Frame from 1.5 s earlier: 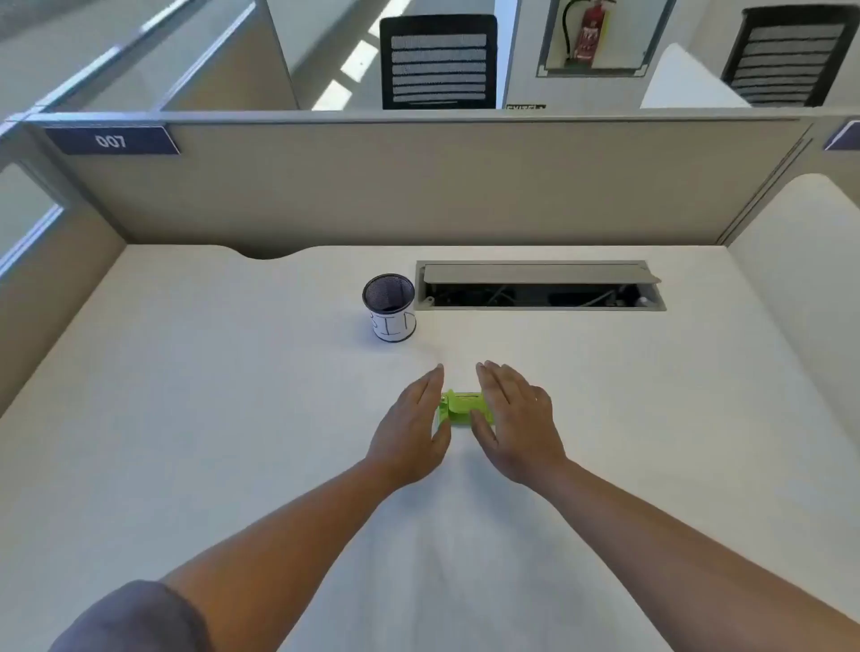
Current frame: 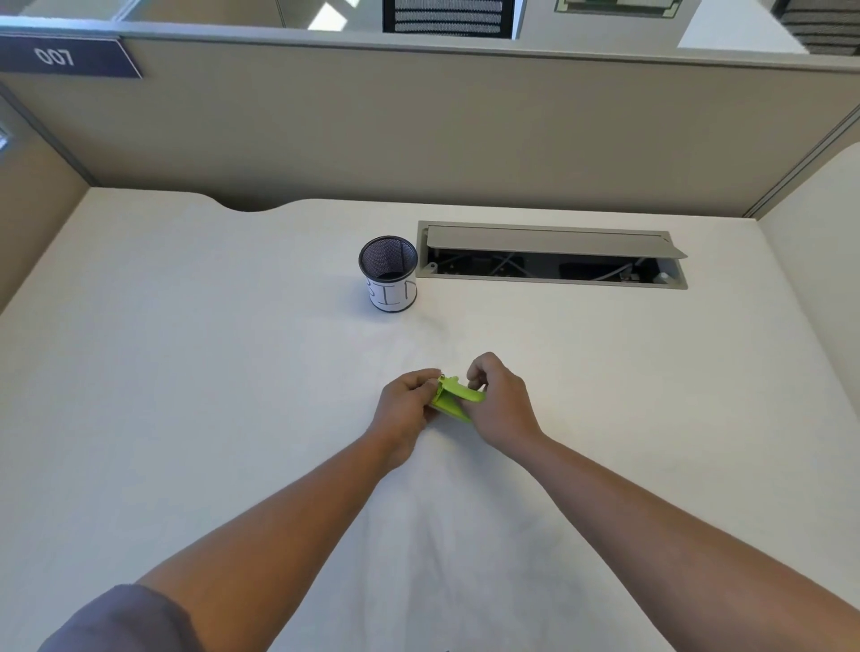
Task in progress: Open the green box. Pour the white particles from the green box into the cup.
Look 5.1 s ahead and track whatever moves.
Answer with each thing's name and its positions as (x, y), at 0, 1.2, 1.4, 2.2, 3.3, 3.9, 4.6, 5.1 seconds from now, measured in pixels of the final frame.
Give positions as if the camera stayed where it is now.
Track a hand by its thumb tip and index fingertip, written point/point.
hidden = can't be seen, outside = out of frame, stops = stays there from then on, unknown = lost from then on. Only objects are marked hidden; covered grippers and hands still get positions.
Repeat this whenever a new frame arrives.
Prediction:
green plastic box lid: (456, 398) (445, 393) (445, 392) (442, 393) (444, 391) (465, 371) (484, 379) (488, 383)
left hand: (434, 386)/(443, 379) (438, 359)/(464, 370) (446, 360)/(463, 370) (441, 359)/(459, 367) (432, 356)/(463, 364) (422, 349)/(453, 356) (407, 355)/(436, 359) (403, 353)/(432, 357)
right hand: (461, 398)/(472, 386) (429, 384)/(438, 363) (431, 386)/(440, 365) (433, 386)/(442, 367) (440, 378)/(445, 362) (463, 340)/(450, 344) (486, 350)/(485, 351) (474, 373)/(488, 356)

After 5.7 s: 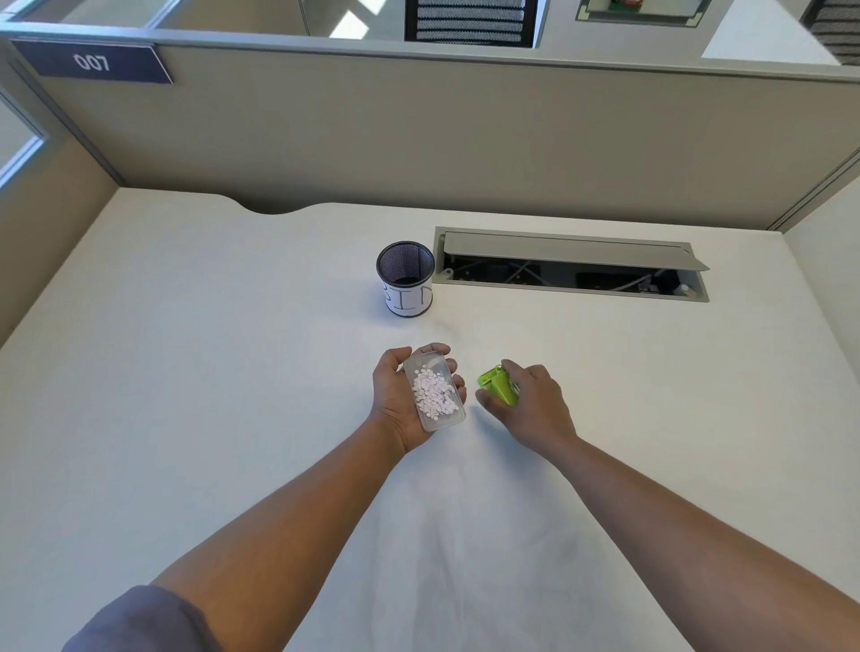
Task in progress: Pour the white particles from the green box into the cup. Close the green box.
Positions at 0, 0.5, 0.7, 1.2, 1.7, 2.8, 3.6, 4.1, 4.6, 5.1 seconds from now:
clear plastic box base: (434, 391) (428, 368) (427, 360) (444, 339) (441, 311) (410, 258) (411, 266) (434, 250) (440, 259) (453, 318)
left hand: (417, 352)/(449, 357) (411, 336)/(438, 332) (411, 328)/(431, 323) (412, 323)/(428, 315) (398, 298)/(410, 291) (422, 280)/(397, 253) (423, 283)/(398, 251) (424, 282)/(399, 254) (423, 287)/(393, 245) (442, 323)/(420, 327)
right hand: (480, 392)/(501, 367) (451, 386)/(462, 369) (455, 382)/(462, 365) (469, 345)/(474, 335) (452, 342)/(468, 306) (425, 259)/(416, 225) (439, 269)/(431, 267) (461, 271)/(458, 265) (461, 280)/(467, 271) (468, 348)/(478, 329)

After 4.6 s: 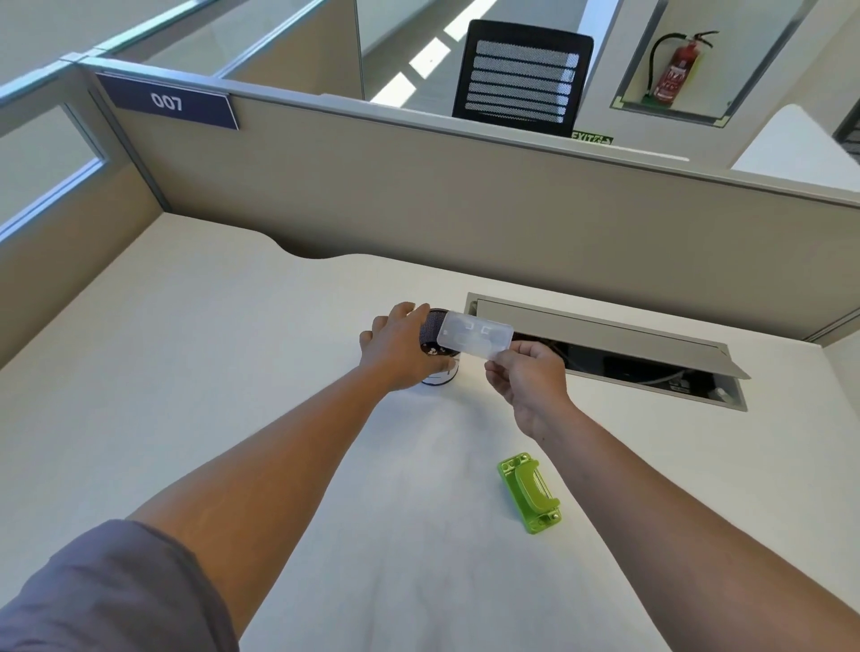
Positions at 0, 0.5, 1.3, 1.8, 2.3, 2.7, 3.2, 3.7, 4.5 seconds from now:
green plastic box lid: (529, 492) (529, 492) (527, 489) (519, 477) (514, 482) (508, 490) (507, 494) (505, 495) (484, 459)
clear plastic box base: (476, 335) (484, 400) (473, 472) (471, 489) (482, 488) (483, 486) (490, 488) hidden hidden
left hand: (454, 360)/(427, 311) (472, 405)/(446, 404) (461, 473)/(463, 467) (457, 484)/(463, 478) (470, 485)/(484, 483) (479, 481)/(495, 481) (503, 496)/(514, 474) (492, 492)/(511, 471) (483, 474)/(475, 452)
right hand: (495, 359)/(503, 351) (496, 436)/(509, 416) (531, 495)/(537, 471) (514, 500)/(528, 453) (519, 484)/(516, 451) (514, 496)/(506, 464) (508, 496)/(509, 460) (501, 500)/(511, 463) (500, 499)/(508, 476)

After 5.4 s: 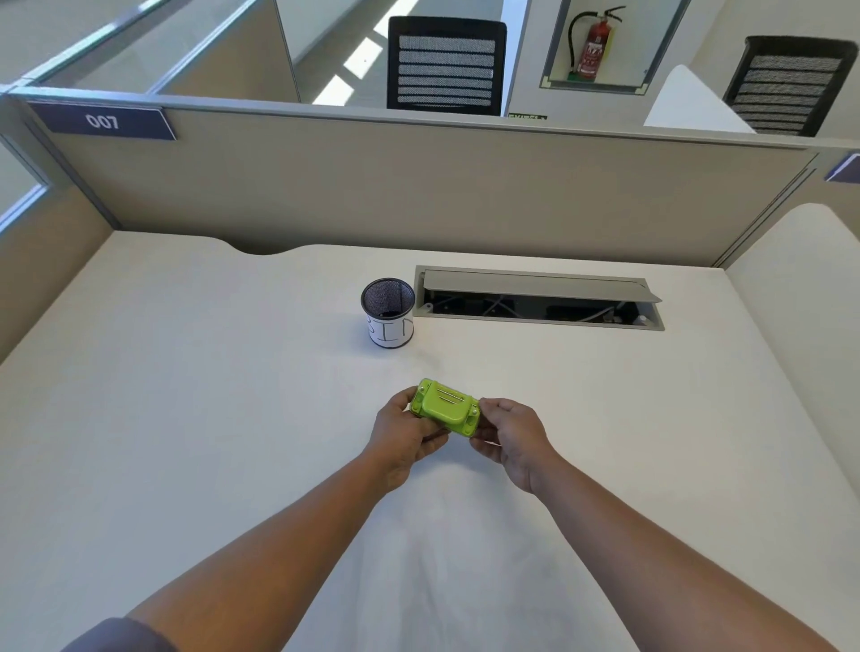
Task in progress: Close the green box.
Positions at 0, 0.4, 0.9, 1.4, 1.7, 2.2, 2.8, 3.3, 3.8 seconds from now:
green plastic box lid: (446, 406) (455, 411) (456, 415) (458, 424) stops
left hand: (440, 428)/(429, 391) (429, 416)/(439, 399) (428, 395)/(429, 402) (431, 405)/(435, 407) (429, 422)/(447, 408) (442, 443)/(445, 419) (436, 440)/(442, 411) (432, 438)/(445, 413) (433, 433)/(438, 391)
right hand: (478, 405)/(472, 409) (485, 407)/(481, 410) (486, 407)/(482, 408) (490, 412)/(481, 415) (488, 440)/(484, 412) (485, 441)/(482, 417) (488, 445)/(483, 420) (489, 448)/(483, 427) (489, 440)/(487, 401)

